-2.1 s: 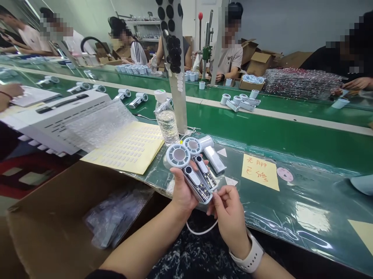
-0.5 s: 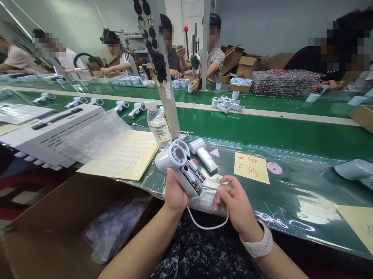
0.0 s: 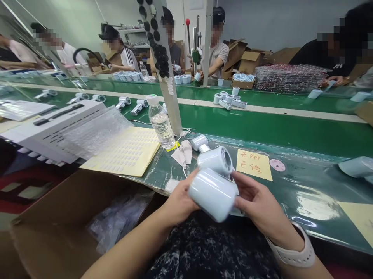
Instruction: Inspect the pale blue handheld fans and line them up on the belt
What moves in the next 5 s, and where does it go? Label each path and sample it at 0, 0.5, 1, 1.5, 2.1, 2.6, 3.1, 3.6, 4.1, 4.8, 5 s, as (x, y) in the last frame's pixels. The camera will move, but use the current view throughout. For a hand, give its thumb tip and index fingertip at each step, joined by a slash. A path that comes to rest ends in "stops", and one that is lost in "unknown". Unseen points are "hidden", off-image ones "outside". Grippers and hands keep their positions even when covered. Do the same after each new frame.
pale blue handheld fan: (211, 195) (199, 180) (204, 182) (203, 185) (202, 183) (203, 183) (208, 189) (214, 195) (215, 196) (206, 196) (211, 194)
pale blue handheld fan: (217, 164) (234, 183) (235, 183) (235, 186) (235, 187) (235, 187) (243, 190) (243, 199) (242, 203) (247, 206) (251, 204)
left hand: (214, 205)/(215, 191) (204, 196)/(207, 184) (213, 203)/(211, 183) (213, 205)/(212, 184) (212, 192)/(207, 184) (211, 193)/(211, 182) (209, 185)/(209, 183) (210, 195)/(207, 187) (211, 196)/(209, 185) (206, 189)/(216, 192) (208, 193)/(215, 188)
right hand: (224, 199)/(220, 172) (226, 194)/(226, 186) (232, 196)/(226, 185) (232, 200)/(226, 187) (233, 195)/(227, 185) (232, 194)/(227, 183) (244, 190)/(235, 188) (250, 191)/(234, 190) (248, 191)/(232, 189) (250, 195)/(240, 200) (256, 195)/(244, 193)

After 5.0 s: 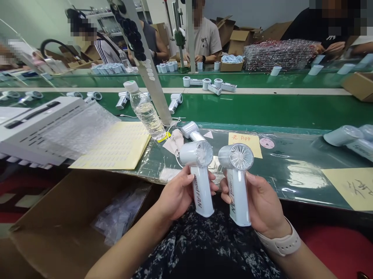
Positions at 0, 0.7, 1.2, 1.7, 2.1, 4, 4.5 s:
pale blue handheld fan: (199, 175) (207, 178) (207, 180) (206, 179) (206, 208) (290, 146) (268, 152)
pale blue handheld fan: (238, 180) (236, 178) (236, 180) (236, 181) (246, 208) hidden hidden
clear plastic water bottle: (146, 113) (146, 113) (146, 113) (146, 113) (146, 113) (145, 117) (125, 130)
left hand: (197, 174)/(204, 169) (205, 181)/(207, 169) (205, 180)/(206, 172) (207, 188)/(206, 170) (207, 199)/(215, 192) (152, 109)/(121, 93) (136, 135)/(142, 118)
right hand: (242, 171)/(231, 170) (237, 167)/(229, 158) (236, 168)/(226, 166) (239, 178)/(231, 164) (231, 220)/(228, 182) (275, 150)/(284, 146) (265, 152)/(268, 151)

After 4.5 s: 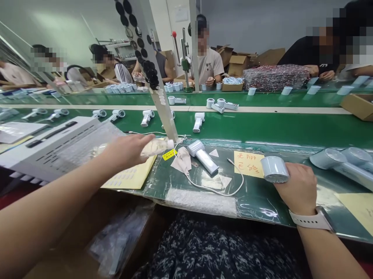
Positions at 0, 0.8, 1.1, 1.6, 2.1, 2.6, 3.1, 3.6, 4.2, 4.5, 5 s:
pale blue handheld fan: (277, 172) (277, 172) (276, 172) (278, 173) (231, 181) (156, 193) (187, 205) (192, 215) (193, 215) (193, 213) (194, 216)
clear plastic water bottle: (137, 150) (140, 143) (139, 147) (155, 131) stops
small pale pink cloth: (182, 160) (182, 160) (182, 160) (182, 160) (182, 160) (185, 163) (200, 165) (198, 200) (199, 200) (205, 199) (201, 198)
left hand: (147, 154)/(153, 137) (157, 151)/(167, 149) (156, 158)/(166, 148) (165, 134)/(148, 119) (169, 151)/(153, 137) (155, 195)/(172, 189) (186, 194)/(201, 202) (188, 201)/(202, 233) (188, 201)/(203, 228) (188, 201)/(203, 228) (188, 202)/(204, 233)

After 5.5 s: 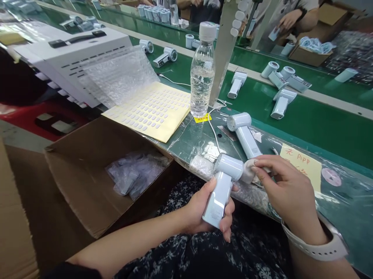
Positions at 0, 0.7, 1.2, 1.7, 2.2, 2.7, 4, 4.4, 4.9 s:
pale blue handheld fan: (221, 188) (263, 184) outside outside outside outside hidden hidden hidden
pale blue handheld fan: (244, 134) (244, 134) (244, 134) (238, 120) (235, 120) hidden hidden hidden hidden
pale blue handheld fan: (283, 102) (283, 102) (283, 102) (283, 102) (271, 71) (333, 128) (286, 166) (274, 163) (286, 167)
pale blue handheld fan: (237, 84) (237, 84) (237, 84) (237, 84) (254, 69) (356, 137) hidden hidden hidden
white charging cable: (218, 146) (218, 146) (218, 146) (218, 146) (218, 146) hidden (218, 217) (227, 224) (227, 224)
small pale pink cloth: (249, 171) (216, 118) stops
left hand: (213, 174)/(237, 190) (231, 202)/(235, 212) (246, 148)/(243, 150) (247, 156)/(253, 151) (237, 153)/(249, 150) (267, 145)/(270, 138) (218, 160)/(248, 176) (208, 146)/(244, 172) (221, 182)/(259, 182)
right hand: (254, 164)/(251, 166) (254, 189)/(259, 160) outside (287, 121)/(290, 115) (239, 96)/(245, 92) (254, 182)/(259, 151) (237, 218)/(234, 234) (247, 219)/(237, 229) (258, 209)/(246, 227)

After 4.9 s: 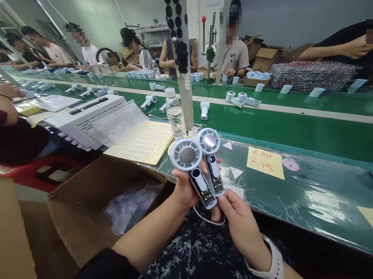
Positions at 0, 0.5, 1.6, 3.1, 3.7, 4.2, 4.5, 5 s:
pale blue handheld fan: (212, 159) (240, 152) (263, 182) (261, 185) (266, 193) (263, 196) (268, 200) (266, 197)
pale blue handheld fan: (194, 169) (242, 181) (244, 175) (232, 175) (240, 184) (237, 183) (241, 186) (247, 190)
white charging cable: (209, 221) hidden hidden hidden (204, 164) stops
left hand: (172, 171)/(206, 172) (213, 189)/(213, 165) (232, 194)/(229, 174) (228, 186)/(227, 180) (222, 179)/(226, 174) (231, 191)/(229, 181) (224, 181)/(232, 186) (232, 190)/(230, 177)
right hand: (218, 195)/(218, 215) (233, 193)/(228, 167) (247, 191)/(241, 184) (252, 186)/(243, 187) (267, 183)/(249, 185) (262, 187)/(250, 190) (264, 187)/(254, 196) (269, 184)/(259, 173)

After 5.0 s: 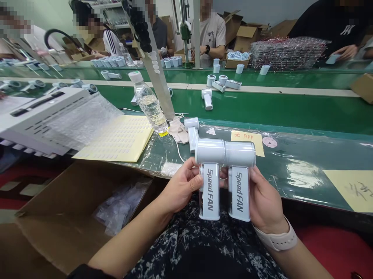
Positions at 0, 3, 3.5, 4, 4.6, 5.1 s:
pale blue handheld fan: (192, 132) (192, 132) (192, 132) (191, 125) (195, 123) (191, 137)
pale blue handheld fan: (240, 178) (285, 160) (303, 134) hidden hidden hidden
pale blue handheld fan: (209, 177) (180, 159) (283, 132) hidden hidden hidden
pale blue handheld fan: (207, 98) (207, 98) (207, 98) (207, 98) (219, 75) hidden
left hand: (208, 177)/(210, 164) (176, 159)/(199, 147) (219, 146)/(217, 135) (199, 142)/(199, 141) (191, 134)/(190, 124) (188, 129)/(198, 136)
right hand: (247, 165)/(238, 155) (262, 170)/(268, 137) (274, 153)/(293, 124) unknown

